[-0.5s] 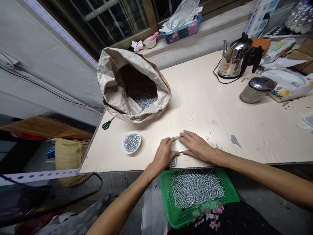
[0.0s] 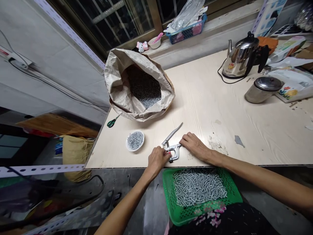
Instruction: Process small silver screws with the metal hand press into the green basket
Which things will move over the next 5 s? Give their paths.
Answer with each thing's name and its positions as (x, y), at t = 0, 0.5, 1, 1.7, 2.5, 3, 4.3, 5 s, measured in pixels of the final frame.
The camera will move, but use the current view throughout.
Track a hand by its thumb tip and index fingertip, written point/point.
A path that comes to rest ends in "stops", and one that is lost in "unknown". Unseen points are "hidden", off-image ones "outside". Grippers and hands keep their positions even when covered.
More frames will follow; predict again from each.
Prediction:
metal hand press: (174, 148) (174, 146) (173, 147) (173, 147) (175, 150) (174, 151) (178, 150) (187, 148)
small silver screw: hidden hidden hidden (163, 152) (170, 155) (171, 158) (173, 157) hidden
left hand: (170, 154)/(167, 159) (170, 161)/(170, 166) (137, 142)/(140, 139) (163, 152)/(162, 155) (174, 156)/(167, 164) (175, 157)/(169, 165) (176, 159)/(171, 163) (191, 150)/(191, 136)
right hand: (183, 144)/(182, 145) (185, 145)/(183, 147) (184, 145)/(182, 147) (184, 144)/(182, 147) (181, 129)/(179, 131) (180, 129)/(180, 132) (192, 157)/(184, 131) (192, 153)/(189, 139)

